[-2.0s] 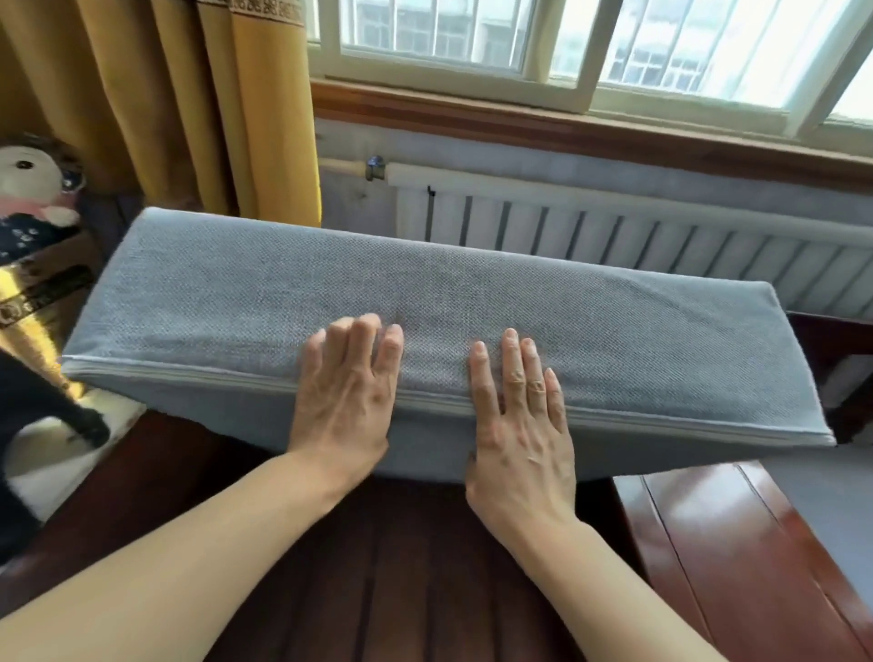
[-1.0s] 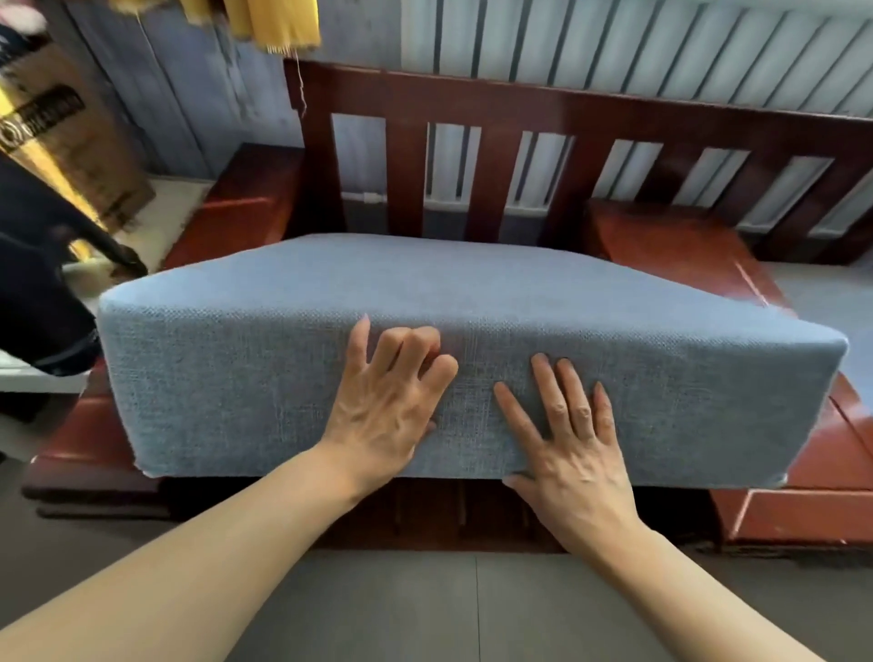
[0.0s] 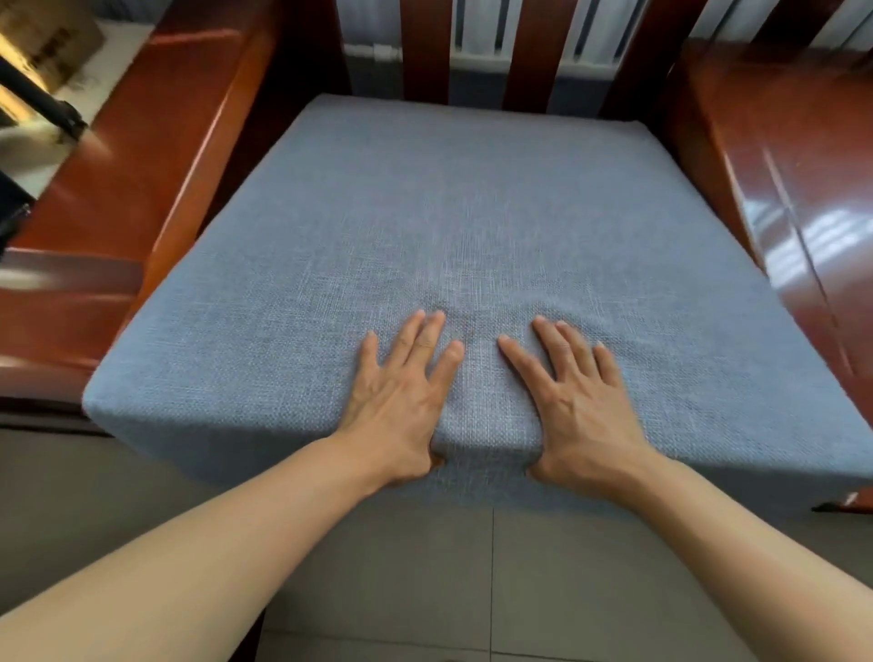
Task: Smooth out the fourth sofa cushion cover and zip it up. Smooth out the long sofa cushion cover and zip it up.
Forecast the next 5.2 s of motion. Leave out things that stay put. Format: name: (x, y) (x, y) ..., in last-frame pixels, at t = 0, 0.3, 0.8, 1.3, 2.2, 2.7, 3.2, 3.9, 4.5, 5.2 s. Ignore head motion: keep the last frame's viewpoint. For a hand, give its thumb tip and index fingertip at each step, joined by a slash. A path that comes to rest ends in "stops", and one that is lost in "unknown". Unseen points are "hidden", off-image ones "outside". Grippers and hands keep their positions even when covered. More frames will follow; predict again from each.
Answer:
square blue-gray seat cushion: (477, 273) (467, 294) (469, 283) (407, 282) stops
left hand: (437, 440)/(458, 328) (428, 465)/(451, 385) (475, 391)/(466, 355) (448, 460)/(471, 399) (153, 325)/(123, 235) outside unknown
right hand: (519, 454)/(501, 325) (516, 503)/(503, 392) (494, 397)/(498, 355) (539, 405)/(584, 372) (224, 293)/(257, 201) outside outside outside outside outside

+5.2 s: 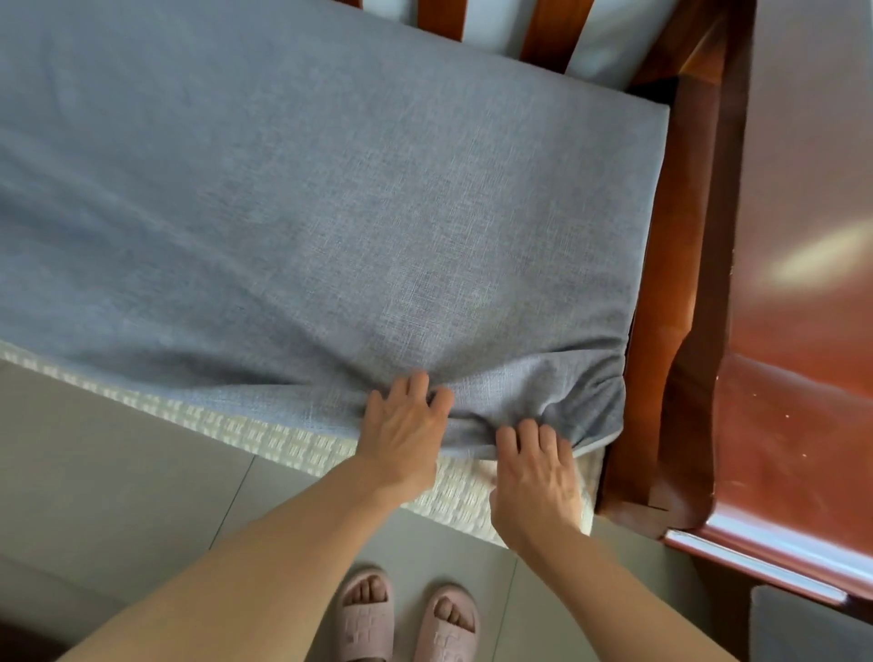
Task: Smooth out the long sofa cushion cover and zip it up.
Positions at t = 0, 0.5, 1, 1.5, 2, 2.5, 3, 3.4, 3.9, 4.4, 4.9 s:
long gray sofa cushion cover: (286, 205) (308, 284) (255, 363) (217, 416) (272, 527) (253, 635) outside outside outside outside outside
left hand: (426, 439)/(441, 394) (395, 430)/(407, 424) (361, 415)/(380, 391) (361, 428)/(373, 404) (355, 449)/(368, 434) (344, 510)/(351, 489) (325, 579)/(334, 557) (464, 575)/(483, 575) (527, 595)/(522, 587) (532, 657)/(526, 658) outside/(503, 658)
right hand: (516, 501)/(508, 467) (482, 469)/(497, 442) (448, 433)/(449, 394) (444, 473)/(442, 477) (422, 474)/(431, 474) (401, 549)/(413, 542) (454, 624)/(440, 603) (582, 561)/(584, 548) (581, 586)/(577, 602) (552, 643)/outside outside

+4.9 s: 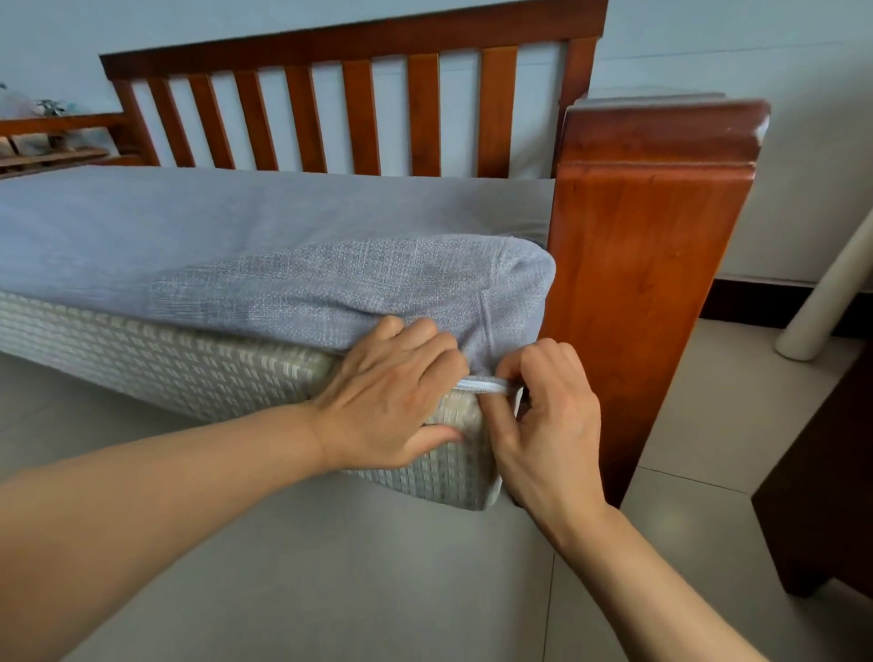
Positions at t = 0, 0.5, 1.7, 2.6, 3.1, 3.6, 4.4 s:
long gray sofa cushion cover: (218, 239) (240, 276) (269, 299) (206, 272) (222, 256) (235, 242) (200, 200)
left hand: (463, 430)/(441, 376) (449, 418)/(433, 456) (356, 463)/(390, 479) (252, 418)/(275, 392) unknown
right hand: (493, 383)/(507, 390) (487, 455)/(490, 483) (524, 420)/(500, 442) (447, 370)/(437, 351) (386, 397)/(386, 358) (315, 388)/(331, 327) (227, 308)/(212, 261)

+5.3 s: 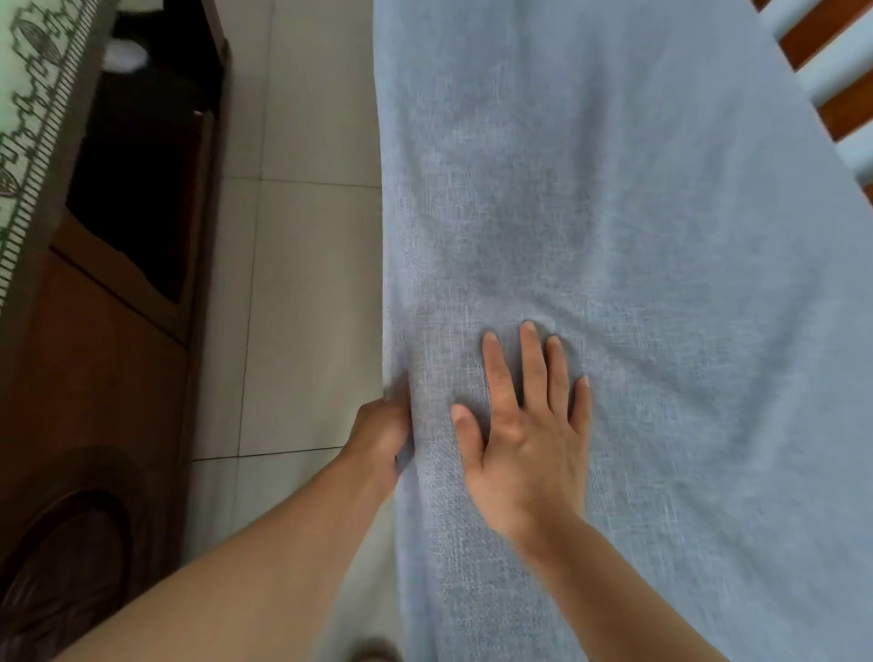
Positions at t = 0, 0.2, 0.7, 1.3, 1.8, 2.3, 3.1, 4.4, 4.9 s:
long gray sofa cushion cover: (600, 314) (581, 316) (592, 246) (567, 168) (556, 121) (560, 87) outside outside outside
left hand: (423, 381)/(431, 400) (360, 379)/(362, 404) (404, 254)/(392, 283) (394, 203)/(398, 247) (373, 60)/(361, 108) outside/(366, 20) outside outside outside
right hand: (461, 401)/(491, 338) (447, 367)/(475, 311) (445, 295)/(477, 230) (411, 139)/(446, 105) (439, 4)/outside outside outside outside outside

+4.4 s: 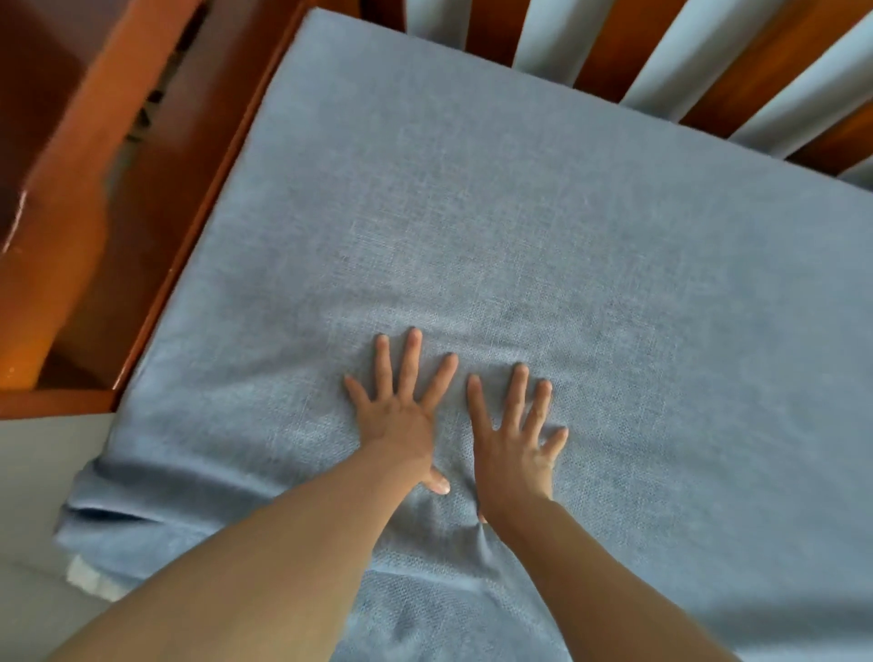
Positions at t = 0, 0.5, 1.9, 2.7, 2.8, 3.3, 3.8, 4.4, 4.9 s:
long gray sofa cushion cover: (628, 396) (637, 415) (398, 638) outside outside outside outside outside outside
left hand: (450, 485)/(448, 348) (453, 484)/(448, 346) (189, 577)/(233, 552) (132, 600)/(165, 570) (139, 597)/(142, 585) (127, 534)/(108, 544) (119, 571)/(126, 544) (71, 570)/(74, 581) (127, 555)/(120, 562)
right hand: (478, 483)/(486, 372) (466, 468)/(482, 367) (201, 582)/(266, 564) (165, 600)/(227, 566) (162, 604)/(220, 574) (169, 585)/(171, 588) (112, 589)/(130, 580) (71, 585)/(92, 614) (180, 607)/(165, 600)

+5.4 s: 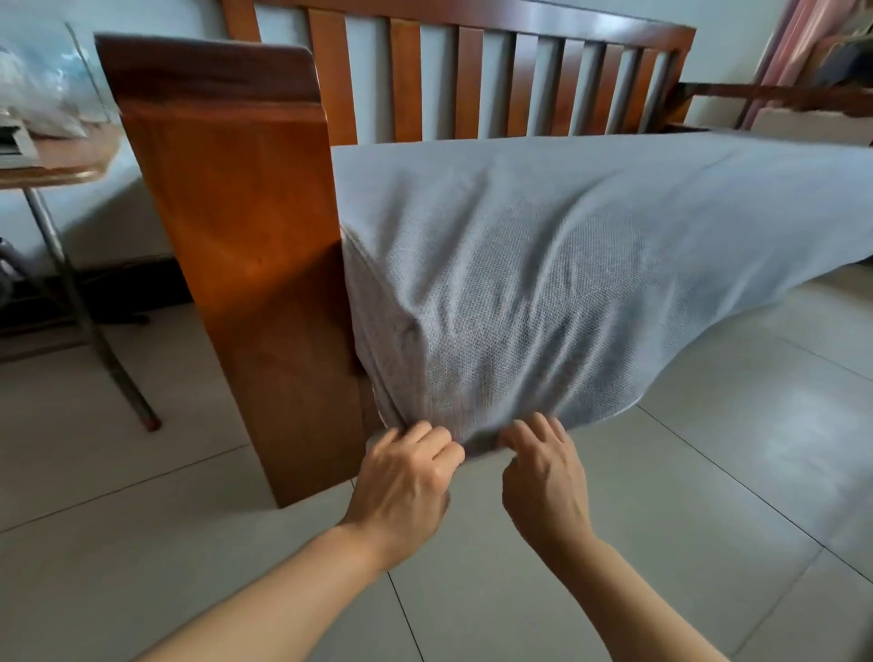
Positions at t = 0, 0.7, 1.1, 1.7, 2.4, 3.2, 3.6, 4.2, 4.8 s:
long gray sofa cushion cover: (621, 232) (596, 245) (619, 235) (650, 221) (630, 215) (667, 199) (670, 206) (642, 222) (626, 232)
left hand: (439, 475)/(448, 479) (394, 420)/(405, 422) unknown
right hand: (525, 464)/(505, 453) (522, 413)/(504, 415) unknown

